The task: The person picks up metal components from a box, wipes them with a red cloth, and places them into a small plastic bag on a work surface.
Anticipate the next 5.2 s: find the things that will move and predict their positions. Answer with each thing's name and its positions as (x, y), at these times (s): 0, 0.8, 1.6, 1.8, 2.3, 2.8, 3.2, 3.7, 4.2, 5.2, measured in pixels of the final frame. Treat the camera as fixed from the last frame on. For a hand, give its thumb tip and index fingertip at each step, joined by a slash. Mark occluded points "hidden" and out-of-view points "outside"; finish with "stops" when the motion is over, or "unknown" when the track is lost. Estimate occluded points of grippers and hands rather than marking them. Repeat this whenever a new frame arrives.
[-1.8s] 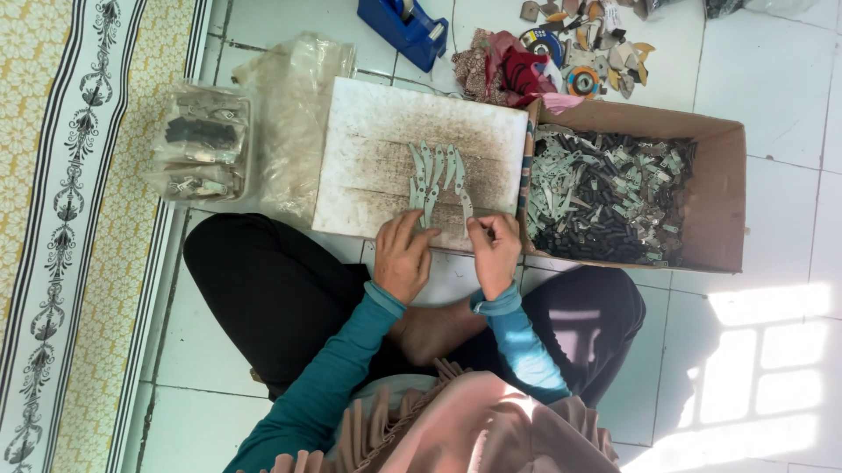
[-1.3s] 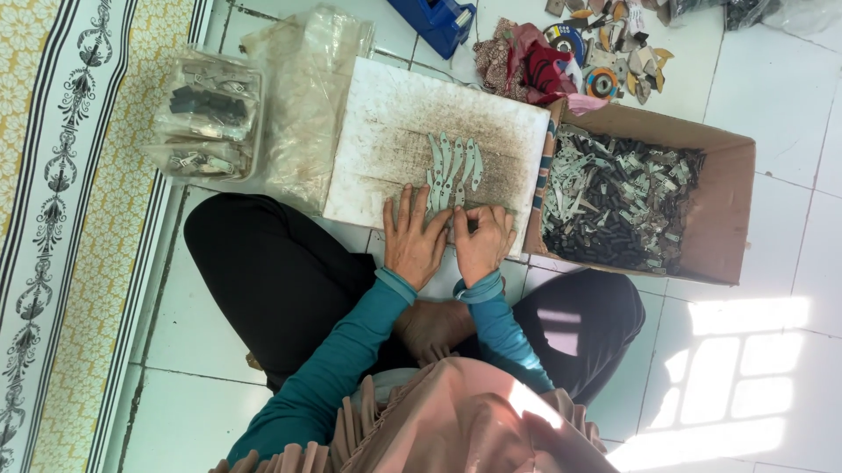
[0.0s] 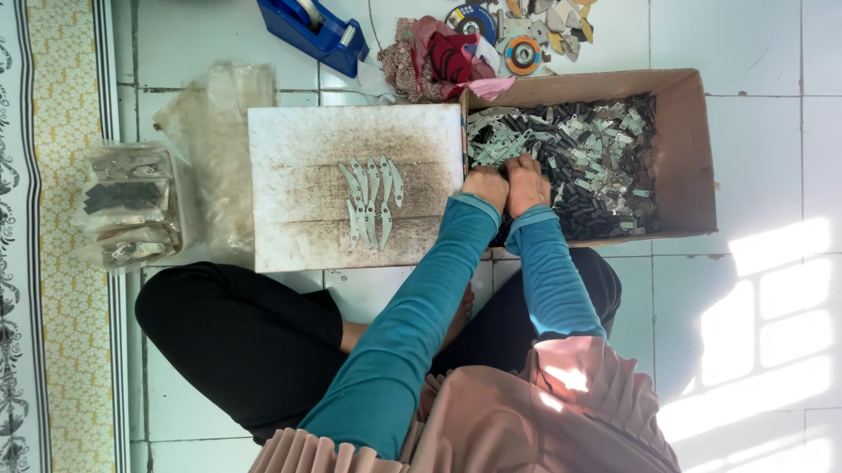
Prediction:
small clear plastic bag: hidden hidden hidden hidden hidden hidden (196, 120) (209, 122) (125, 81) (252, 203)
curved flat metal piece: hidden (507, 193) (382, 228) (379, 223) (372, 225) hidden hidden hidden hidden hidden
left hand: (493, 189)/(490, 184) (495, 179)/(509, 166) (374, 265)/(361, 232) (373, 265)/(360, 233) (350, 241)/(346, 213) (254, 172)/(260, 157) (223, 172)/(218, 159) (221, 171)/(208, 158) (141, 141)/(80, 128) (175, 195)/(192, 192)
right hand: (510, 183)/(506, 166) (516, 165)/(526, 162) (391, 228)/(392, 212) (390, 228)/(391, 210) (383, 231)/(384, 218) (320, 192)/(319, 180) (203, 121)/(197, 114) (195, 118)/(201, 114) (146, 81)/(149, 83) (321, 236)/(321, 233)

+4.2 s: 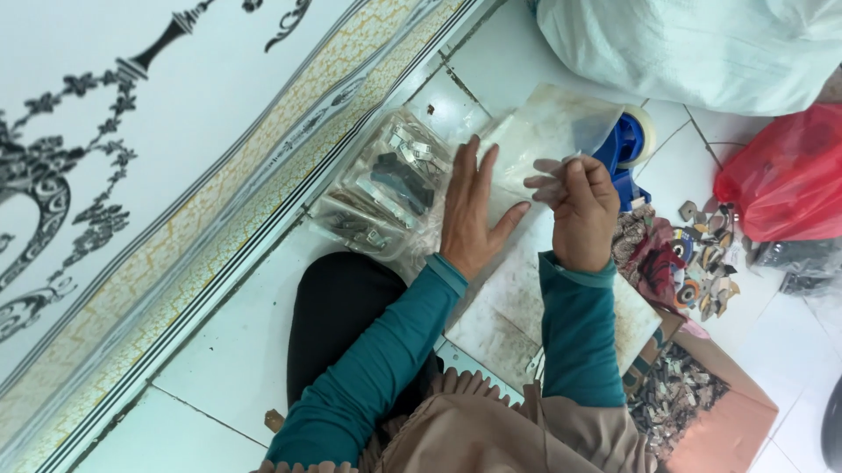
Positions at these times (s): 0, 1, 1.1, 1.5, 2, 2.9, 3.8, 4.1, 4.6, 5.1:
small clear plastic bag: (553, 138) (555, 324) (548, 326) (568, 421) (575, 466) (540, 468) (561, 461) (561, 456) (537, 445) outside
curved flat metal piece: (563, 367) (563, 367) (563, 367) (563, 367) (563, 367) (563, 367) outside hidden hidden hidden
curved flat metal piece: hidden hidden hidden (591, 392) (591, 392) (572, 374) outside hidden hidden hidden
left hand: (527, 202)/(495, 146) (514, 272)/(522, 277) (502, 274)/(509, 278) (554, 418)/(532, 427) (569, 461)/(576, 439) (523, 448)/(545, 436) (571, 422)/(576, 414) (566, 417)/(573, 412) (539, 415)/(544, 428) outside
right hand: (577, 164)/(568, 160) (572, 387)/(568, 380) (563, 402)/(558, 396) (616, 455)/(612, 425) outside (563, 368)/(587, 369) outside (576, 463)/(592, 463) (615, 400)/(611, 387) (577, 329)/(597, 330)

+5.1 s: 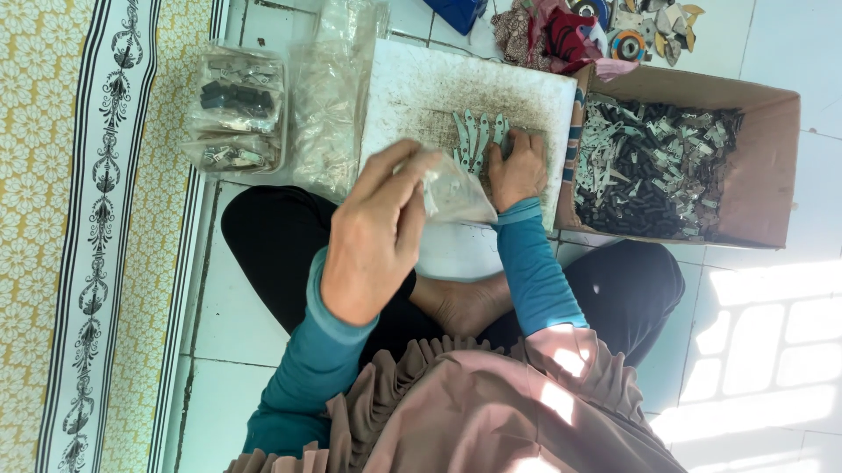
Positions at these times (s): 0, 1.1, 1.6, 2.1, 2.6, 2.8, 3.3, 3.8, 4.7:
small clear plastic bag: (455, 192) (466, 158) (467, 148) (464, 138) (457, 127) (458, 127) (453, 126) (465, 127) (468, 110)
curved flat metal piece: (501, 134) (496, 134) (512, 128) (543, 117) hidden hidden hidden hidden hidden
curved flat metal piece: (462, 134) hidden hidden hidden hidden hidden hidden hidden (496, 98)
left hand: (418, 185)/(440, 154) (432, 145)/(456, 123) (426, 140)/(451, 132) (434, 130)/(455, 109) (427, 125)/(450, 91) (423, 120)/(448, 83) (419, 120)/(439, 85) (431, 120)/(455, 79) (443, 106)/(465, 72)
right hand: (494, 144)/(513, 133) (501, 147)/(507, 133) (499, 155)/(506, 135) (534, 123)/(556, 96) (525, 100)/(532, 82) (485, 133)/(490, 121) (465, 126)/(483, 120) (466, 131)/(476, 133) (485, 103)/(509, 78)

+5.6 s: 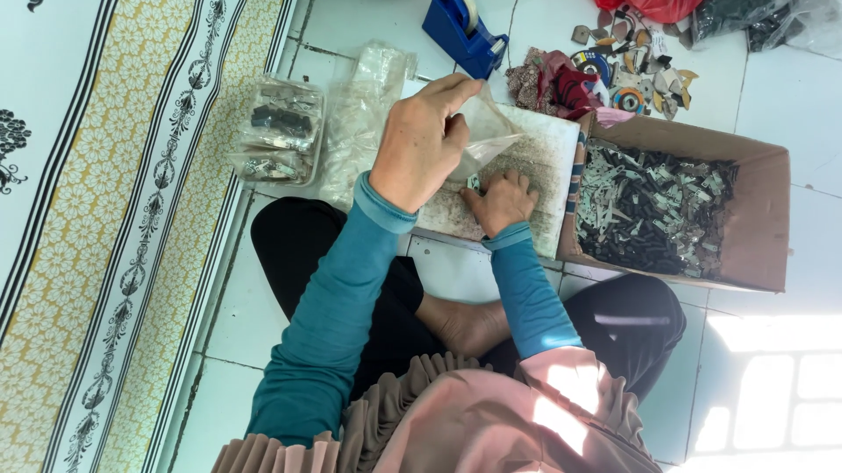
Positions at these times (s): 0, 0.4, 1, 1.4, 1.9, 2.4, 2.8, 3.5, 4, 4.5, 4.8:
small clear plastic bag: (484, 134) (479, 134) (482, 133) (483, 140) (460, 124) (471, 124) (501, 120) (475, 132) (481, 137) (503, 131) (485, 131)
left hand: (457, 113)/(479, 81) (448, 118)/(469, 87) (447, 117)/(469, 84) (457, 117)/(479, 88) (439, 112)/(458, 80) (444, 113)/(461, 82) (470, 112)/(491, 69) (452, 117)/(473, 90) (459, 116)/(480, 87) (473, 120)/(502, 85) (458, 122)/(485, 85)
right hand: (462, 192)/(488, 190) (472, 194)/(487, 188) (473, 191)/(485, 193) (565, 117)/(556, 105) (528, 108)/(527, 99) (492, 201)/(498, 200) (479, 166)/(487, 160) (471, 183)/(479, 178) (470, 187)/(481, 174) (465, 182)/(482, 173) (472, 188)/(479, 177)

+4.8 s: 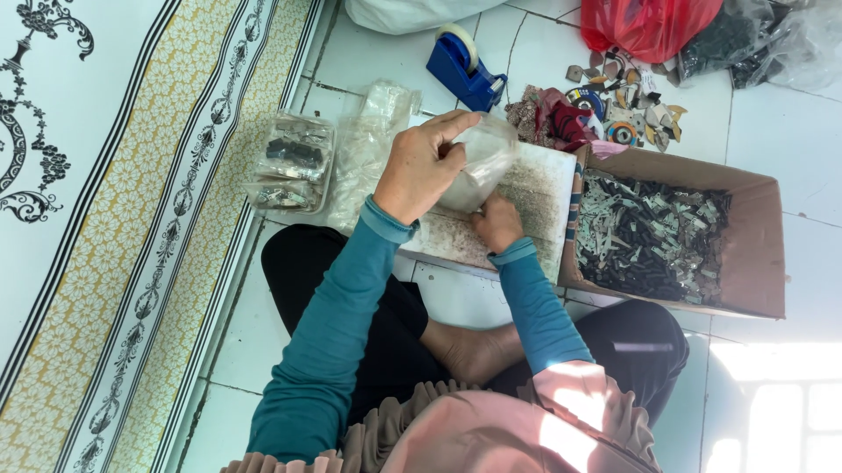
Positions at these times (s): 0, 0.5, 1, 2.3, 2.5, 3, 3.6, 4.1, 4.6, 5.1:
small clear plastic bag: (483, 160) (486, 164) (470, 172) (487, 172) (498, 122) (475, 219) (466, 217) (463, 218) stops
left hand: (458, 152)/(482, 120) (464, 152)/(485, 121) (457, 148)/(474, 118) (416, 222)/(432, 210) (416, 223)/(430, 211) (424, 202)/(439, 191) (447, 191)/(447, 181) (444, 190)/(446, 179) (444, 188)/(447, 174) (447, 189)/(453, 179)
right hand: (472, 213)/(479, 203) (564, 155)/(562, 157) (479, 167)/(482, 150) (503, 158)/(507, 154) (529, 92)/(535, 90) (495, 276)/(488, 250) (482, 202)/(510, 170) (473, 197)/(492, 163) (468, 194)/(483, 164) (468, 197)/(478, 169)

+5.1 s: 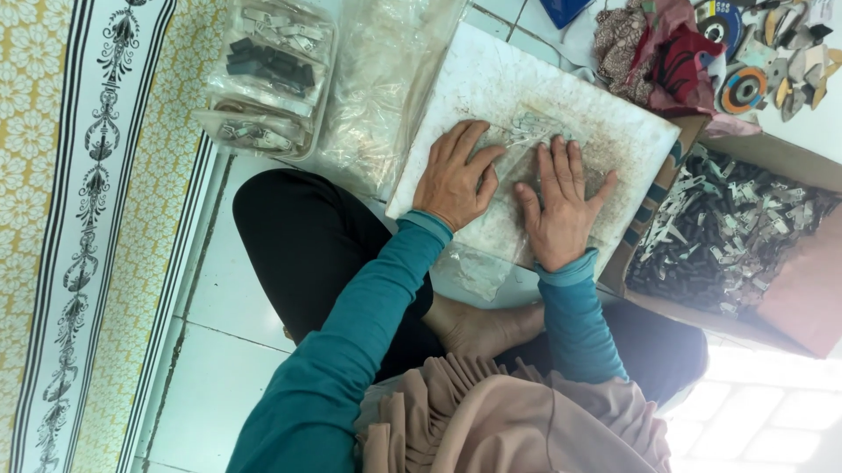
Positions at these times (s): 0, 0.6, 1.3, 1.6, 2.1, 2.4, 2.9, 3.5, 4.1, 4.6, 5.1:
small clear plastic bag: (505, 200) (509, 202) (511, 200) (515, 195) (521, 202) (541, 179) (529, 172) (534, 163) (527, 171) stops
left hand: (491, 164)/(502, 149) (496, 166)/(510, 151) (504, 181)/(523, 149) (505, 183)/(522, 161) (500, 186)/(520, 172) (507, 220)/(505, 204) (483, 206)/(480, 180) (522, 232)/(527, 178) (504, 236)/(516, 182) (503, 230)/(516, 184) (489, 223)/(513, 183)
right hand: (518, 182)/(542, 144) (538, 177)/(560, 151) (549, 206)/(555, 183) (511, 275)/(494, 244) (509, 282)/(504, 244) (572, 226)/(545, 239) (556, 194)/(574, 173) (522, 203)/(533, 174) (509, 214)/(523, 174) (496, 228)/(520, 177) (499, 233)/(521, 191)

